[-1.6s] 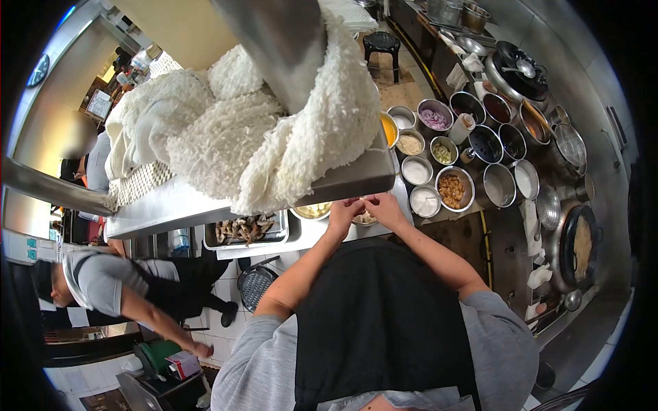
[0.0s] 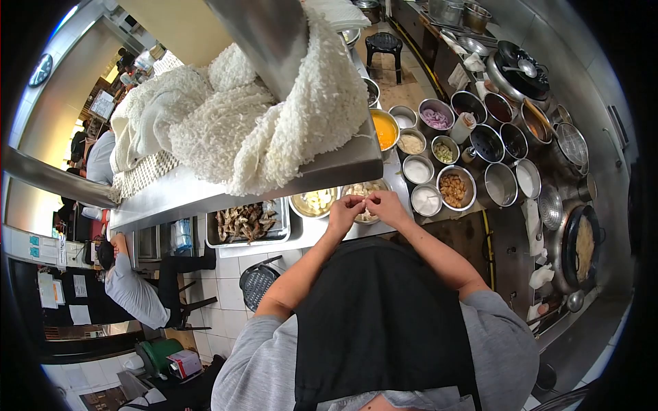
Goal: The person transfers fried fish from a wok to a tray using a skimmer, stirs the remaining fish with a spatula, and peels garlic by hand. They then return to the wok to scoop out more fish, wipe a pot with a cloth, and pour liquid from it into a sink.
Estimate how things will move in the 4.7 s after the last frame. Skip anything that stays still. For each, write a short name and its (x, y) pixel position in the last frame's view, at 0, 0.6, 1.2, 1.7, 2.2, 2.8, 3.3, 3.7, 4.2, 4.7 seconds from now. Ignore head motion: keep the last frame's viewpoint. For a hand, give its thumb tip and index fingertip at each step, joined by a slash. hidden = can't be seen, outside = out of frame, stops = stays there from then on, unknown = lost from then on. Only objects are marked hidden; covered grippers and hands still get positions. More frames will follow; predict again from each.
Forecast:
pale garlic clove: hidden hidden (314, 199) (354, 199) (363, 197) (361, 198) (363, 199) (356, 198) (354, 201) (361, 197)
left hand: (364, 203)/(364, 200) (352, 197)/(355, 192) (319, 198)/(314, 189) (352, 205)/(352, 196) (360, 199)/(361, 196) (358, 200)/(358, 198) (360, 202)/(359, 200) (350, 195)/(351, 193) (349, 197)/(350, 194) (356, 201)/(359, 197)

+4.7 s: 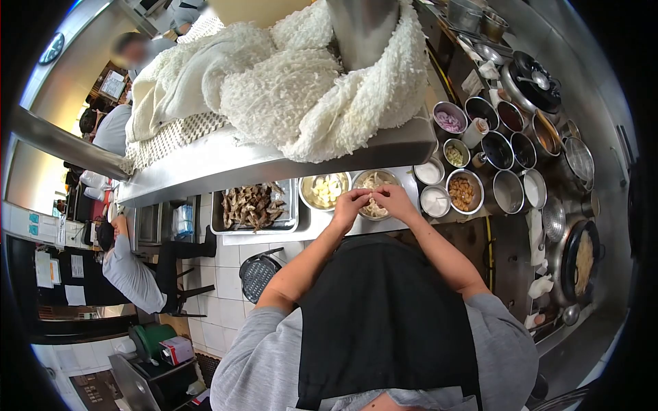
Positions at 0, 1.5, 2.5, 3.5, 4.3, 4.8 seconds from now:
pale garlic clove: (372, 192) (373, 194) (367, 194) (371, 195) (368, 193) (356, 197)
left hand: (367, 196)/(371, 192) (367, 197)/(372, 195) (360, 194)/(365, 190) (368, 199)/(369, 196) (363, 195)/(360, 191) (348, 191)/(347, 183)

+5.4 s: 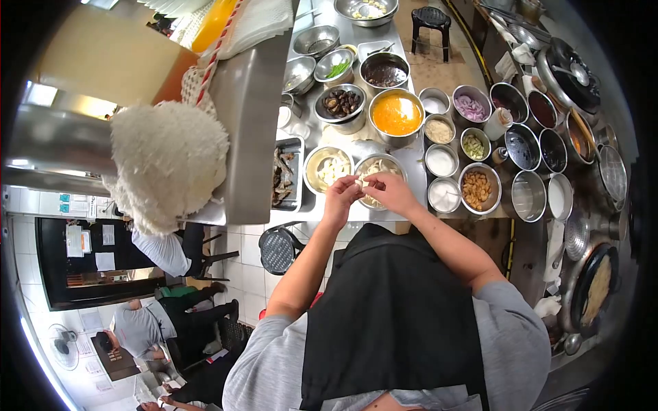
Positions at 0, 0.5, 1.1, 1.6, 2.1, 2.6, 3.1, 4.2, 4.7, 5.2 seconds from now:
perforated metal skimmer: (575, 237) (575, 237) (575, 237) (575, 237) (575, 237) (575, 237) (574, 237) (586, 235) (592, 239) (597, 237)
long metal spatula: hidden hidden (542, 355) (542, 355) (542, 360) (549, 363) (590, 352) (588, 333) (593, 331) (595, 341)
pale garlic clove: (362, 182) (351, 173) hidden hidden hidden hidden hidden hidden hidden hidden
left hand: (356, 186)/(357, 178) (347, 174)/(349, 167) (354, 190)/(360, 183) (416, 226)/(422, 220) (489, 287)/(493, 282) (520, 278)/(522, 274) (552, 261)/(550, 253) (571, 262)/(570, 256) (575, 268)/(575, 263) (579, 268)/(580, 262)
right hand: (369, 189)/(371, 186) (378, 181)/(378, 179) (397, 197)/(398, 197) (472, 278)/(471, 273) (523, 351)/(524, 355) (529, 357)/(534, 360) (568, 370)/(573, 369) (578, 349)/(578, 347) (581, 346)/(582, 344) (580, 358)/(586, 355)

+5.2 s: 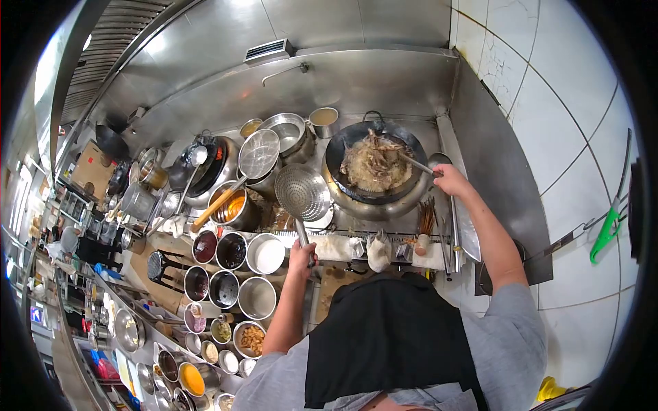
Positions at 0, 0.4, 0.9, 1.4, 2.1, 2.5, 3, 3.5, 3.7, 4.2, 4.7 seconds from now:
perforated metal skimmer: (302, 195) (307, 208) (309, 212) (301, 192) (304, 185) (309, 186) (312, 168) (353, 159) (354, 162) (302, 177) (302, 194)
long metal spatula: (413, 162) (393, 161) (390, 174) (425, 155) (387, 180) (400, 183) (405, 175) (390, 163) (393, 149) (424, 165) (381, 185)
batch of fried fish pieces: (377, 158) (372, 162) (373, 158) (372, 162) (359, 163) (366, 166) (372, 165) (358, 156) (356, 161) (306, 177) (302, 194)
left hand: (314, 244)/(309, 242) (315, 246)/(312, 246) (316, 248)/(314, 249) (312, 236)/(307, 235) (316, 229)/(312, 228) (320, 231)/(315, 229) (327, 215)/(320, 210) (360, 189)/(360, 190) (360, 191)/(357, 193) (309, 226)/(305, 227) (310, 235)/(306, 238)
right hand: (436, 180)/(433, 168) (440, 192)/(434, 181) (426, 203)/(422, 192) (447, 169)/(448, 163) (414, 192)/(412, 189) (429, 197)/(427, 195) (437, 190)/(436, 187) (419, 185)/(417, 177) (428, 184)/(427, 171) (446, 184)/(445, 177) (405, 197)/(404, 192)

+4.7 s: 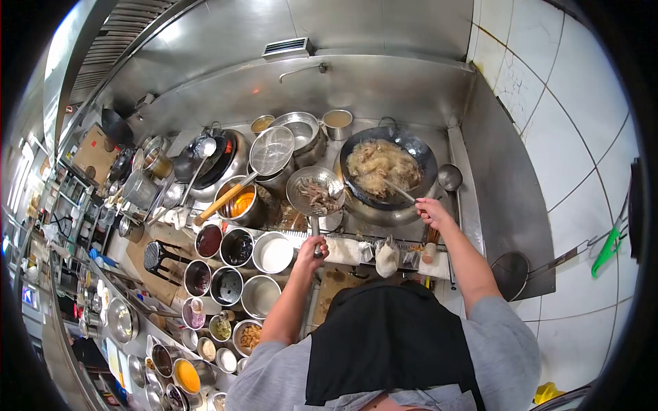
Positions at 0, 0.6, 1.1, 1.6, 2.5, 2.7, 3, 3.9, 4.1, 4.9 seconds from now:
perforated metal skimmer: (315, 194) (320, 197) (321, 199) (314, 198) (322, 208) (324, 200) (327, 193) (336, 197) (337, 198) (329, 205)
long metal spatula: (399, 191) (393, 190) (392, 189) (362, 190) (424, 165) (411, 171) (397, 180) (383, 191) (382, 192) (370, 193)
batch of fried fish pieces: (317, 194) (320, 197) (321, 201) (315, 198) (324, 205) (326, 198) (329, 191) (338, 194) (338, 195) (329, 199)
left hand: (322, 236)/(318, 239) (324, 238)/(320, 240) (323, 239)/(320, 241) (318, 240)/(315, 240) (326, 246)/(325, 249) (330, 237)/(328, 241) (335, 230)/(333, 233) (349, 238)/(344, 237) (349, 238)/(345, 238) (339, 249)/(335, 250)
right hand: (418, 205)/(417, 200) (424, 210)/(422, 205) (419, 206)/(419, 202) (400, 215)/(398, 206) (442, 186)/(443, 178) (427, 186)/(427, 180) (418, 197)/(416, 191) (411, 218)/(409, 212) (411, 220)/(408, 213) (414, 227)/(410, 212)

